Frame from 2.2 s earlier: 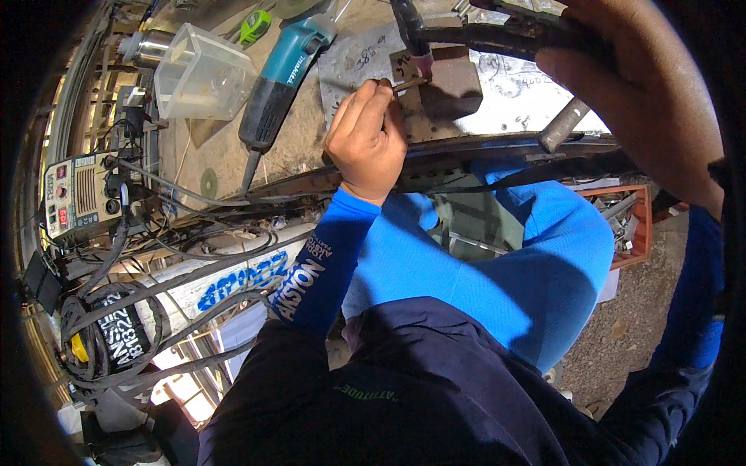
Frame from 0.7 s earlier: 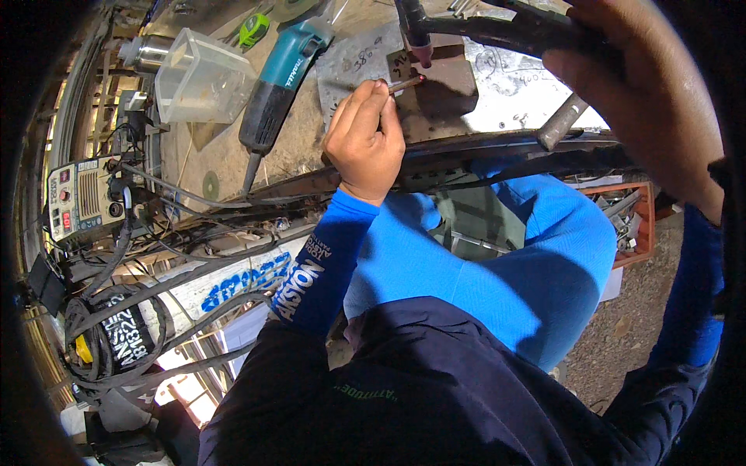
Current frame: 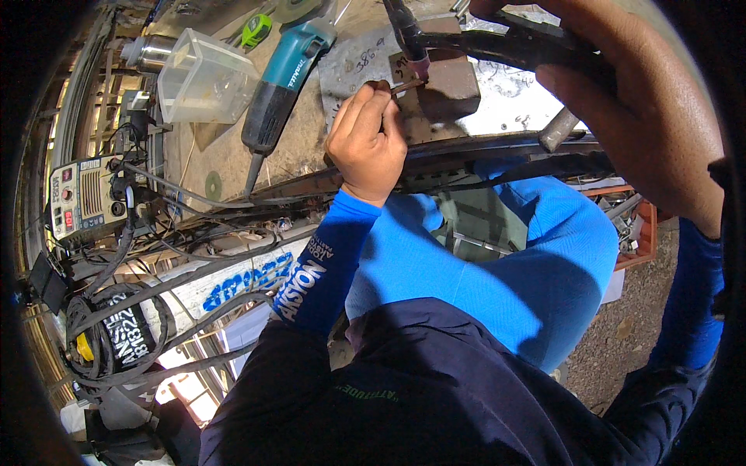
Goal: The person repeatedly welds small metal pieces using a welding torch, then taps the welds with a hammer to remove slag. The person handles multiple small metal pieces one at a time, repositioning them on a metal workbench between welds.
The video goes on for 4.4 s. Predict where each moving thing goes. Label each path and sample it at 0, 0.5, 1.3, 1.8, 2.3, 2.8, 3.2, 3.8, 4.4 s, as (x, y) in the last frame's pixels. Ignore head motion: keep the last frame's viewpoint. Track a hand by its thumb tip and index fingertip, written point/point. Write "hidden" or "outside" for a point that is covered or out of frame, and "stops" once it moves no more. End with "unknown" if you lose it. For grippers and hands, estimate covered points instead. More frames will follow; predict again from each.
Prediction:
black TIG welding torch with pink nozzle: (471, 43) (477, 42) (501, 115) (494, 119) (500, 113) (493, 102) stops
right hand: (586, 84)/(529, 21) (587, 87)/(530, 22) (516, 185)/(552, 132) (508, 187)/(545, 135) (514, 185)/(551, 133) (530, 172)/(546, 111) (531, 173)/(544, 114) (534, 173)/(549, 114) (530, 174)/(539, 117)

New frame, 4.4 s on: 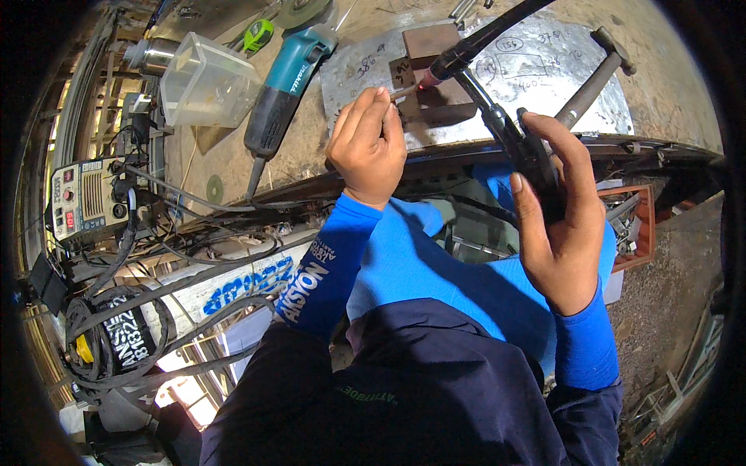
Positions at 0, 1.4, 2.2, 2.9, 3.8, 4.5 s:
black TIG welding torch with pink nozzle: (487, 107) (643, 198) (611, 283) (655, 280) (595, 163) (621, 211)
small metal rod piece: (402, 92) (403, 92) (387, 92) (401, 89) (401, 87) (503, 123)
left hand: (386, 106)/(385, 93) (390, 107)/(389, 93) (386, 112)/(382, 102) (382, 105)/(390, 92) (376, 99)/(392, 79) (469, 115)/(481, 105)
right hand: (525, 176)/(532, 121) (632, 236)/(639, 217) (613, 290)/(602, 284) (629, 282)/(638, 273) (591, 215)/(620, 188) (609, 239)/(629, 227)

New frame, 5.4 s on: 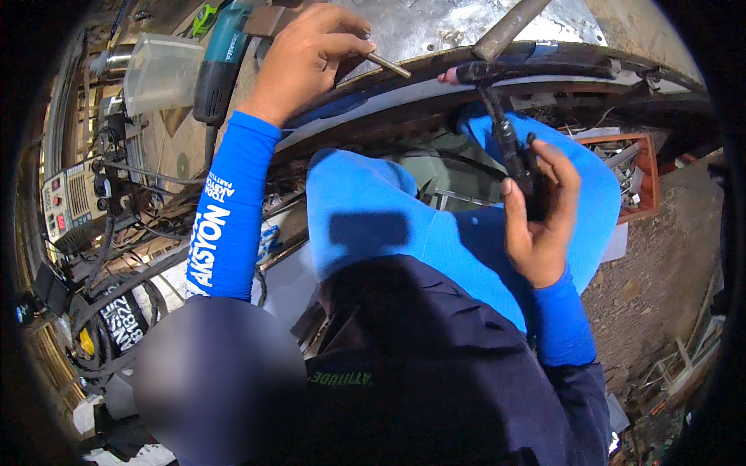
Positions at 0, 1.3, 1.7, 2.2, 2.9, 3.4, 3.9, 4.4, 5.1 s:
black TIG welding torch with pink nozzle: (499, 120) (475, 109) (469, 107) (480, 106) (469, 107) (469, 107) (481, 106) (470, 109) (479, 105)
right hand: (511, 184)/(539, 144) (497, 163)/(513, 119) (492, 169)/(500, 125) (498, 164)/(513, 122) (494, 166)/(506, 123) (493, 168)/(504, 123) (501, 162)/(518, 121) (492, 169)/(507, 125) (500, 161)/(517, 119)

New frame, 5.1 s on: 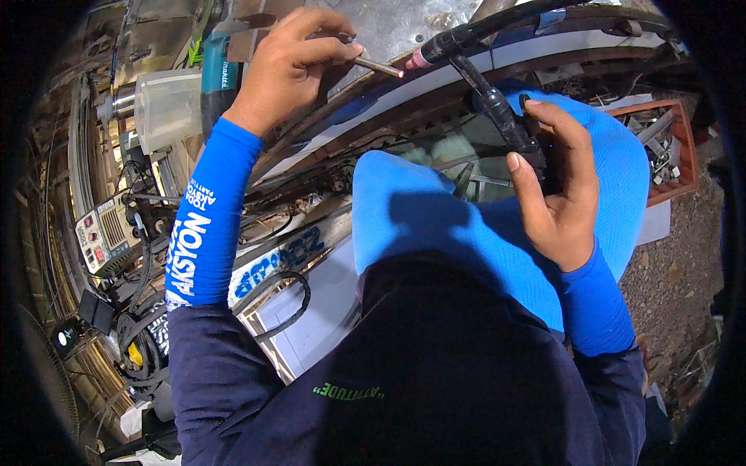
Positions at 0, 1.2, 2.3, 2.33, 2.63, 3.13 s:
black TIG welding torch with pink nozzle: (486, 93) (470, 103) (436, 65) (438, 65) (500, 68) (477, 55)
small metal rod piece: (378, 66) (375, 66) (392, 62) stops
right hand: (519, 155)/(531, 105) (514, 163)/(520, 116) (515, 124)/(462, 60) (514, 128)/(466, 65) (543, 129)/(540, 48) (539, 106)/(511, 21)

